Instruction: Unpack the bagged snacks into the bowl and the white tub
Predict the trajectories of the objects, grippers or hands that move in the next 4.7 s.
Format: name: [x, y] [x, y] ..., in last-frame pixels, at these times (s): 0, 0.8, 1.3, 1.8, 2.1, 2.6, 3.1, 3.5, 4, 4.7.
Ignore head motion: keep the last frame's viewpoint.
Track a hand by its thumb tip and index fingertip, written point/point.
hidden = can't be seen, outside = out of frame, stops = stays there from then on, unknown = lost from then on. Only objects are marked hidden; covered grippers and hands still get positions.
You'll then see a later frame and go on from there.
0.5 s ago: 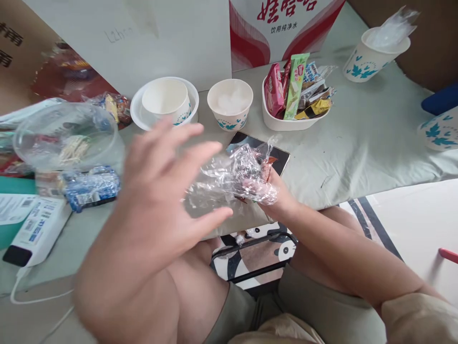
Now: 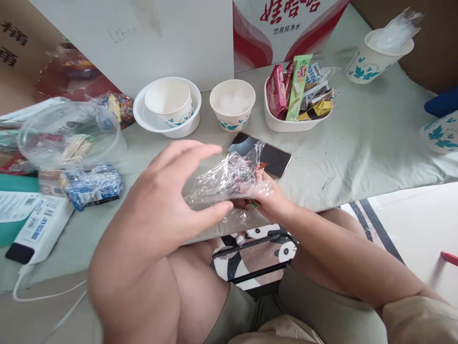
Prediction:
clear plastic wrap: [222, 182] [168, 176] [139, 187] [149, 184] [186, 182] [197, 193] stops
bunch of brown and orange snack packets: [245, 182] [216, 189] [229, 193] [248, 177] [272, 156] [275, 149] [274, 150] [274, 158] [220, 136] [165, 113]
empty paper cup with teal leaf print: [169, 103] [169, 103] [169, 103] [169, 103] [169, 103] [169, 103] [177, 98] [205, 138] [194, 147] [194, 147]
left hand: [223, 193]/[221, 155] [115, 99]/[152, 148] [19, 112]/[40, 138] [62, 143]/[76, 161] [140, 150]/[136, 148] [183, 145]/[181, 142] [179, 97]/[176, 100] [205, 156]/[206, 154] [168, 173]/[171, 172] [142, 161]/[144, 160]
right hand: [234, 191]/[239, 176] [231, 209]/[213, 186] [243, 186]/[217, 192] [258, 171]/[234, 164] [278, 149]/[259, 150] [273, 143]/[264, 149] [277, 143]/[264, 147] [278, 153]/[263, 155] unknown

